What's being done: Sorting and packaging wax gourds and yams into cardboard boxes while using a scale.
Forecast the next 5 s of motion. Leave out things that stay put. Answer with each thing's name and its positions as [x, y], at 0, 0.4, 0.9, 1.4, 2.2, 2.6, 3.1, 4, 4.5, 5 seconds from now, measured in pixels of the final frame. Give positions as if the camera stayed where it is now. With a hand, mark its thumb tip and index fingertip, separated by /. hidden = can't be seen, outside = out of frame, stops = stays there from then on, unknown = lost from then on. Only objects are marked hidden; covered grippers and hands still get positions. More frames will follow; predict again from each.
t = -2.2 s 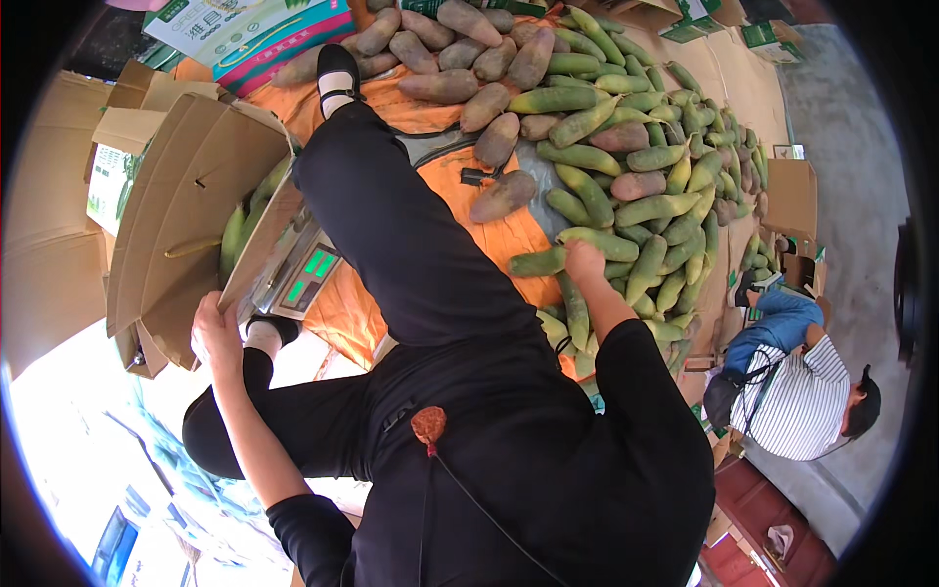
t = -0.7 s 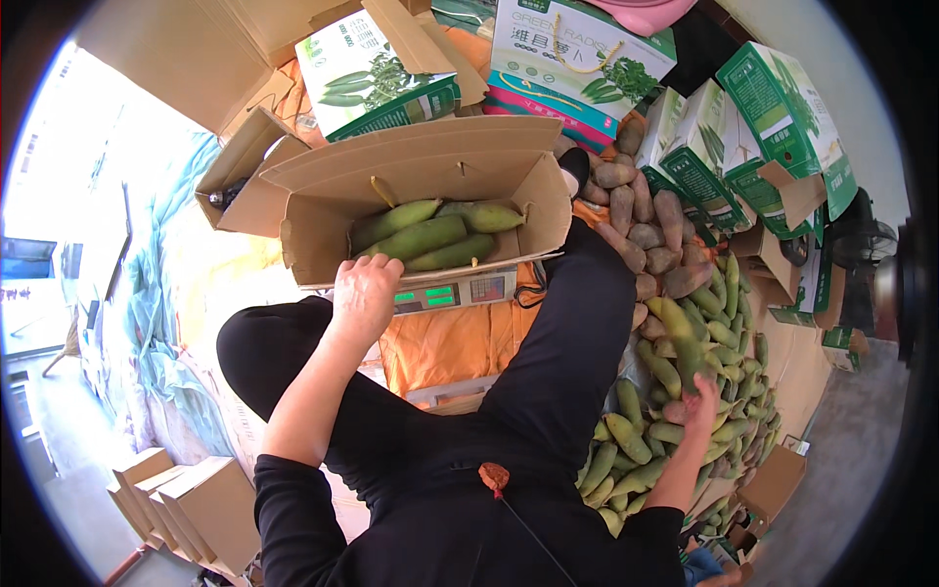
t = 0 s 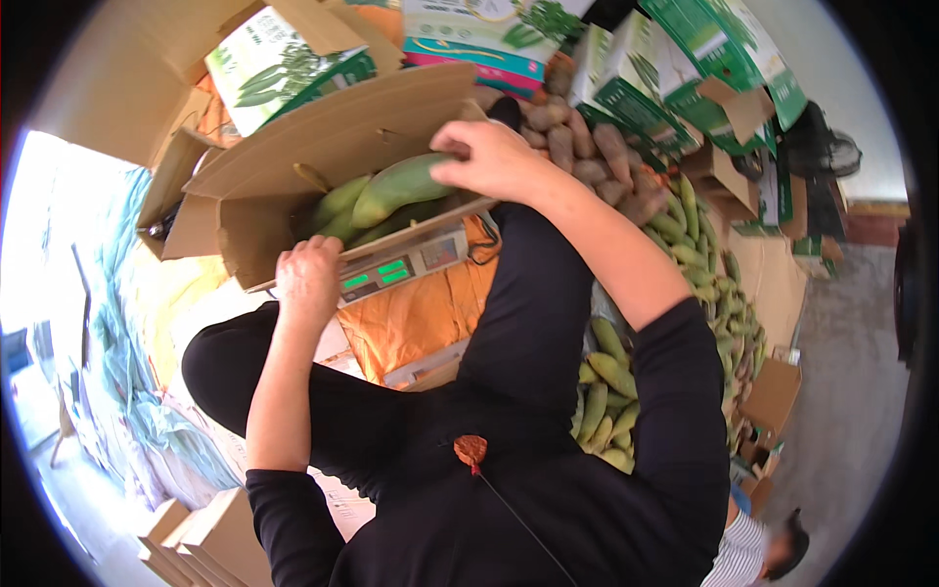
green gourd with dark blemishes: [401, 188] [417, 213] stops
plump green gourd: hidden [620, 369] [617, 372] [620, 380] [627, 321] [657, 180] [368, 167] [347, 194] stops
left hand: [338, 263]/[334, 257] [329, 264]/[328, 255] [321, 266]/[317, 253] [332, 267]/[331, 259] [328, 271]/[318, 258] [321, 275]/[308, 273] [323, 274]/[310, 271] [308, 262]/[297, 258] [311, 268]/[300, 267] [317, 269]/[304, 268]
right hand: [439, 172]/[444, 145] [599, 211]/[602, 201] [595, 364]/[599, 348] [590, 369]/[595, 363] [647, 318]/[662, 307] [710, 210]/[726, 190] [402, 153]/[412, 119] [591, 351]/[594, 347] [533, 359]/[533, 342] [564, 348]/[562, 330]

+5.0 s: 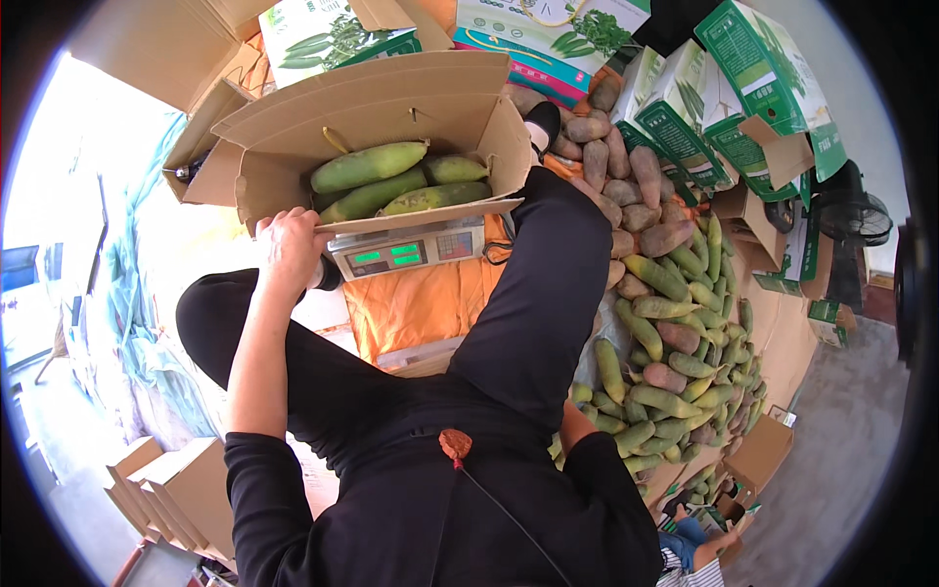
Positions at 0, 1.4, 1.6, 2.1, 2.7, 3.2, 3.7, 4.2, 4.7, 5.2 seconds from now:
tapered green gourd: [580, 395] [408, 186] stops
left hand: [325, 239]/[313, 236] [333, 235]/[320, 231] [330, 239]/[319, 232] [334, 240]/[324, 211] [312, 226]/[306, 202] [306, 216]/[299, 198] [322, 207]/[315, 194] [208, 170]/[200, 166] [259, 192]/[255, 199] [274, 204]/[265, 213]
right hand: [564, 365]/[566, 347] [557, 140]/[565, 112] [635, 202]/[637, 186] [590, 384]/[588, 383] [577, 397]/[574, 397] [575, 417]/[576, 414] [556, 442]/[567, 442] [607, 354]/[606, 351] [550, 136]/[558, 139] [514, 147]/[534, 161]

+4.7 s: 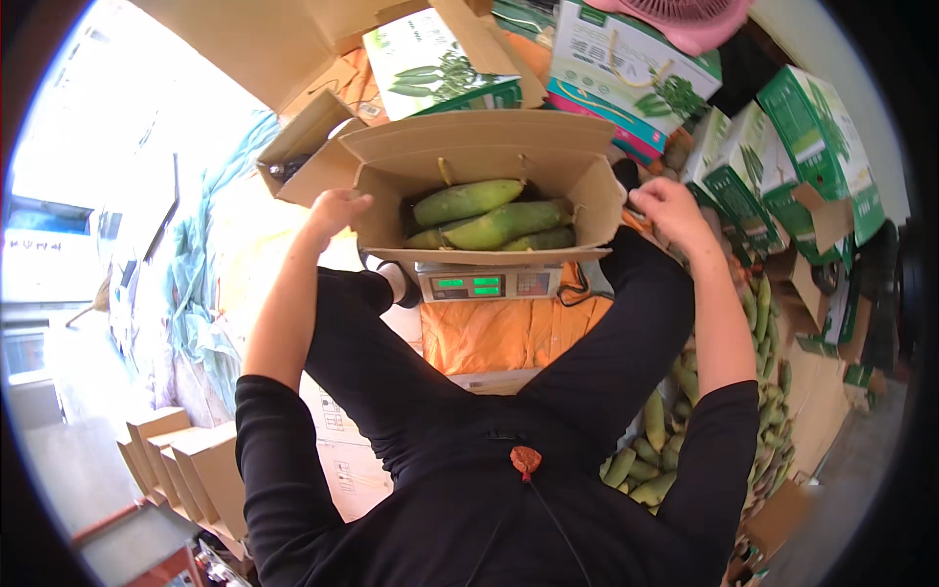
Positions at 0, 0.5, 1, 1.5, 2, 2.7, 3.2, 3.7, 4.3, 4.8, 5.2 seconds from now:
green and white cardboard gift box: [484, 191] [482, 193] [457, 187] [249, 218] [221, 385] [272, 450] [342, 504] stops
left hand: [369, 201]/[360, 206] [378, 214]/[365, 221] [350, 210]/[349, 216] [230, 268]/[230, 267] [248, 426]/[243, 432] [304, 470]/[302, 472] [383, 340]/[376, 333] [380, 385]/[378, 375] [372, 396]/[370, 390] [334, 285]/[339, 286] [435, 198]/[436, 186]
right hand: [636, 197]/[641, 199] [603, 202]/[617, 216] [600, 195]/[610, 199] [424, 127]/[443, 129] [325, 313]/[336, 302] [321, 356]/[328, 346] [399, 225]/[401, 220] [523, 274]/[522, 271] [549, 254]/[545, 249] [727, 207]/[724, 201] [816, 194]/[822, 201]

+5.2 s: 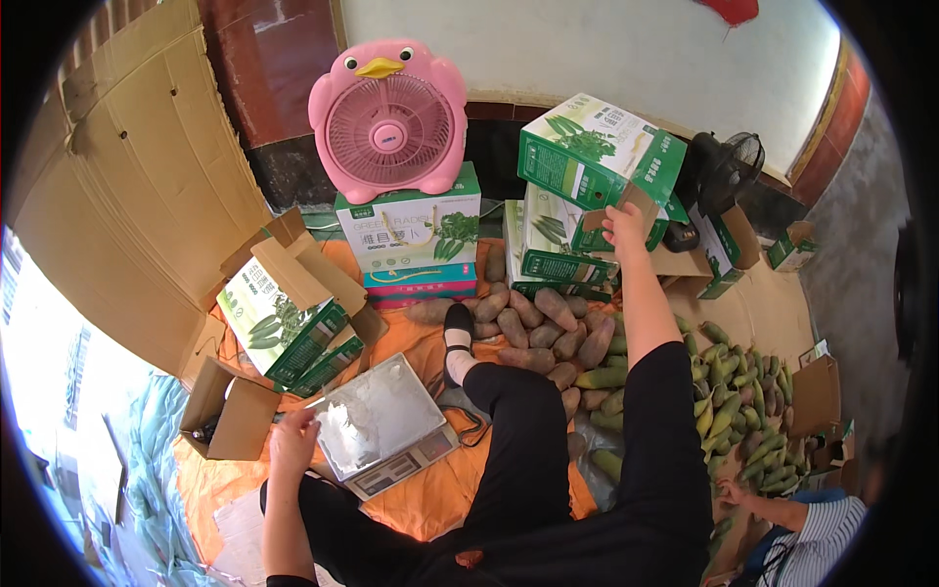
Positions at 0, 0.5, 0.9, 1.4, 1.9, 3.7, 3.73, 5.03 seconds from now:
green and white cardboard gift box: [599, 158] [597, 167] [615, 216] [428, 355] [372, 395] [359, 418] [358, 418] [357, 400]
left hand: [313, 426]/[310, 417] [316, 446]/[314, 439] [319, 445]/[317, 437] [308, 454]/[306, 446] [308, 468]/[303, 452] [326, 505]/[315, 481] [325, 506]/[314, 483] [308, 503]/[309, 486]
right hand: [606, 207]/[619, 203] [616, 188]/[617, 190] [670, 207]/[665, 207] [471, 289]/[478, 292] [311, 430]/[313, 420] [398, 448]/[393, 444] [396, 451]/[392, 447] [576, 467]/[575, 454]

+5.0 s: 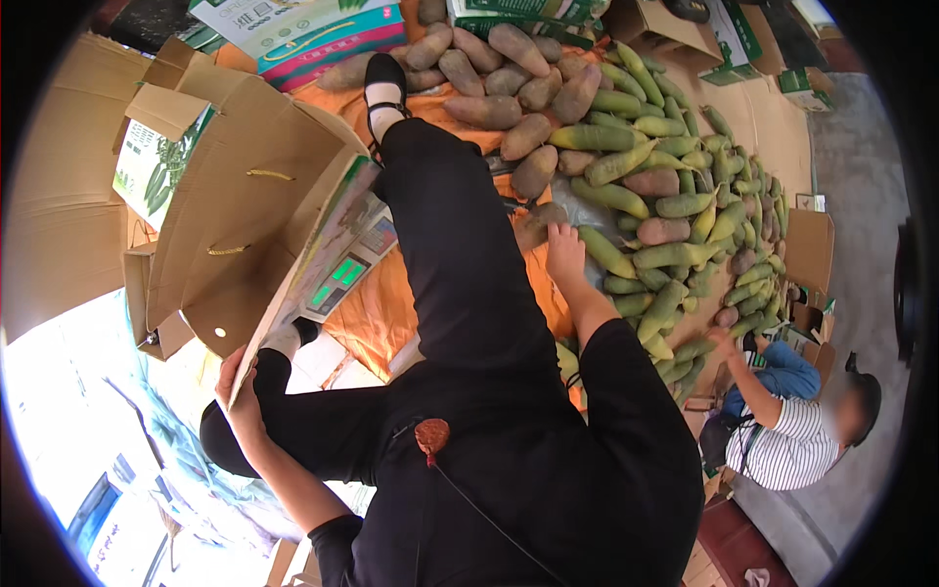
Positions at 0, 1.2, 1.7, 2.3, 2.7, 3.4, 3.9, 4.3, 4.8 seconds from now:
green and white cardboard gift box: [257, 220] [260, 243] stops
reddish-brown yam: [540, 225] [553, 123] [296, 156] [309, 246] stops
slender green gourd: hidden [602, 330] [602, 330] [602, 330] [602, 330] [595, 318] [539, 159] [264, 152] [261, 273]
right hand: [556, 248]/[554, 230] [549, 139]/[571, 102] [298, 170]/[245, 141] [526, 171]/[523, 152] [609, 311]/[623, 312] [575, 345]/[593, 343] [564, 196]/[573, 177] [326, 161]/[304, 109] [312, 135]/[297, 112]

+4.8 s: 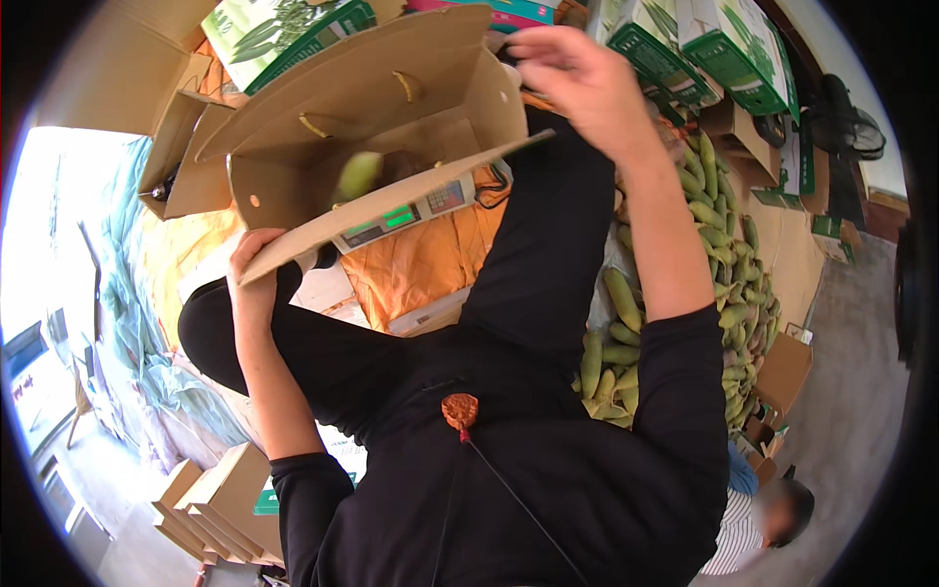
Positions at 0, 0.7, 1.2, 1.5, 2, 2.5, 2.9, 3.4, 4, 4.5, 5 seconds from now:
long pale green gourd: hidden hidden hidden [577, 381] [662, 249] [317, 73] [336, 121] [288, 134] [417, 114] [380, 122] [403, 124]
right hand: [526, 70]/[518, 44] [544, 357]/[554, 347] [533, 362]/[541, 351] [570, 346]/[569, 340] [670, 261]/[680, 246] [358, 82]/[322, 9] [333, 133]/[321, 104] [312, 138]/[279, 111] [410, 119]/[398, 94] [375, 125]/[365, 105] [621, 63]/[616, 44]

